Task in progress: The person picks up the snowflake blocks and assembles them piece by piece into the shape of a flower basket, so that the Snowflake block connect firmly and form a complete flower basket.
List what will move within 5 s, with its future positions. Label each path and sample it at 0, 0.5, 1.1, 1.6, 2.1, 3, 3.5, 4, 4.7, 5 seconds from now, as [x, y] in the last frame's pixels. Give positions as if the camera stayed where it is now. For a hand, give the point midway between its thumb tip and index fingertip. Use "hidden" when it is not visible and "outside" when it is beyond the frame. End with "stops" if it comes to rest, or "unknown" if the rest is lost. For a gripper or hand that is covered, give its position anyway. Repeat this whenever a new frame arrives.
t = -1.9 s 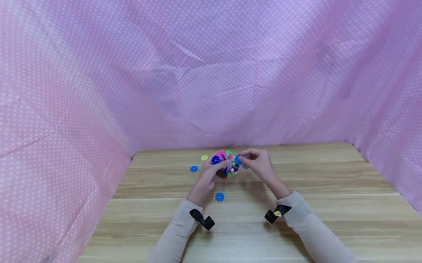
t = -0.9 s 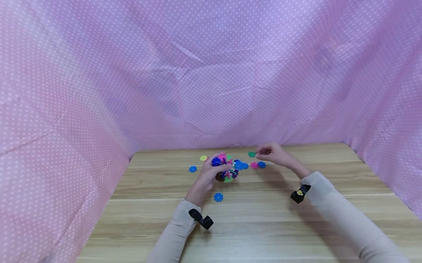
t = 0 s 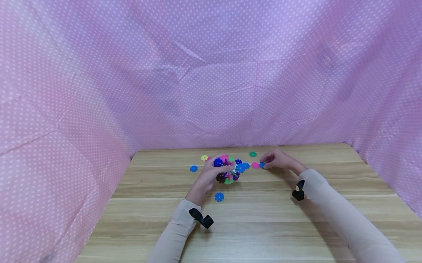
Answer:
blue snowflake block: [262, 165] [268, 169] [256, 162] [241, 158] [238, 160] [237, 163] [237, 160] [236, 162] [234, 161] [237, 159]
right hand: [262, 166] [268, 171] [255, 161] [242, 158] [238, 159] [236, 162] [237, 159] [236, 160] [234, 161] [237, 158]

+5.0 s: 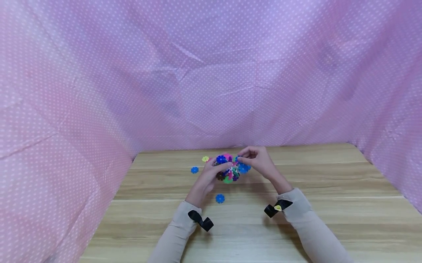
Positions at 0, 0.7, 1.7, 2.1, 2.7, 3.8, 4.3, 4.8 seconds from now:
blue snowflake block: [243, 168] [238, 173] [238, 177] stops
blue snowflake block: [237, 160] [238, 163] [239, 167] [239, 167] [239, 167] [240, 169] stops
pink snowflake block: [255, 167] [255, 167] [256, 167] [257, 170] [258, 173] [237, 158] [235, 161] [235, 162]
right hand: [237, 159] [240, 156] [256, 167] [256, 172] [257, 175] [237, 157] [235, 160] [235, 161]

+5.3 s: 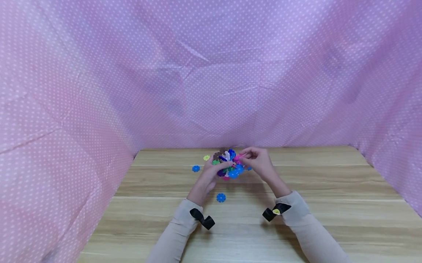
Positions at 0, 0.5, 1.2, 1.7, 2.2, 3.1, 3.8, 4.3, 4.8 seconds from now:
multicolored snowflake block basket: [228, 164] [228, 167] [232, 174] [234, 178] stops
blue snowflake block: [233, 174] [229, 177] [231, 184] stops
blue snowflake block: [239, 169] [237, 175] [239, 183] [241, 188] stops
pink snowflake block: [239, 159] [239, 166] [243, 173] [246, 178] stops
blue snowflake block: [249, 168] [249, 168] [249, 168] [250, 168] [248, 163] [241, 168] stops
left hand: [227, 157] [227, 158] [232, 166] stops
right hand: [239, 158] [239, 160] [249, 167] [248, 169] [249, 164] [243, 166] stops

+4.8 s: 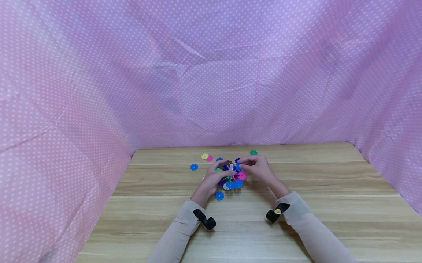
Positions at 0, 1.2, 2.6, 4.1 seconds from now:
blue snowflake block: [238, 184] [233, 185] [231, 188] [230, 188]
pink snowflake block: [241, 176] [241, 181] [239, 185] [239, 185]
blue snowflake block: [237, 167] [241, 174] stops
green snowflake block: [253, 153] [253, 153] [253, 153] [242, 163]
right hand: [239, 165] [241, 169] [252, 154] [241, 164]

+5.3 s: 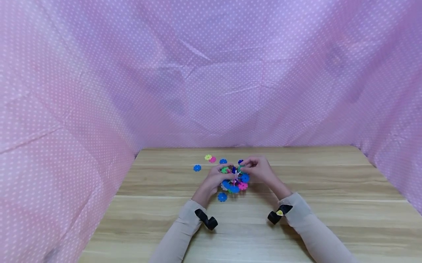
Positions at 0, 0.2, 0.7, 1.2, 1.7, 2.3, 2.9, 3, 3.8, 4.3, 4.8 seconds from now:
blue snowflake block: [235, 190] [234, 188] [230, 185] [228, 187] stops
pink snowflake block: [243, 186] [243, 186] [239, 187] [236, 191] [236, 192] stops
blue snowflake block: [245, 178] [246, 179] [244, 181] [244, 186] [244, 188] stops
green snowflake block: [240, 169] [240, 169] [243, 175] [247, 177] [247, 179] stops
dark blue snowflake block: [241, 162] [241, 162] [241, 162] [241, 162] [241, 163] [243, 164] [249, 169] [249, 168] [242, 170] [242, 172] [241, 174]
right hand: [240, 169] [241, 169] [244, 172] [246, 162] [243, 163] [242, 166] [250, 169] [249, 168] [242, 168] [241, 171] [239, 172]

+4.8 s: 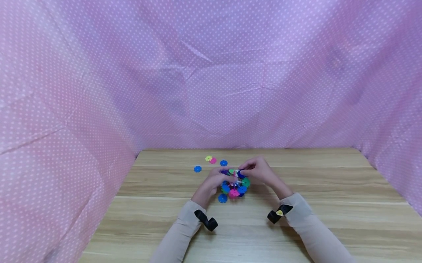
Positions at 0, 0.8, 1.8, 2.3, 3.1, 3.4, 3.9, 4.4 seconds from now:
blue snowflake block: [242, 190] [238, 190] [234, 196] [234, 197] [236, 195] stops
green snowflake block: [246, 183] [245, 186] [242, 193] [242, 194] [243, 191] stops
dark blue snowflake block: [241, 175] [244, 179] [244, 183] [244, 184] [244, 181] stops
white snowflake block: hidden hidden [237, 174] [237, 173] [245, 171] [245, 168] [239, 168] [238, 171]

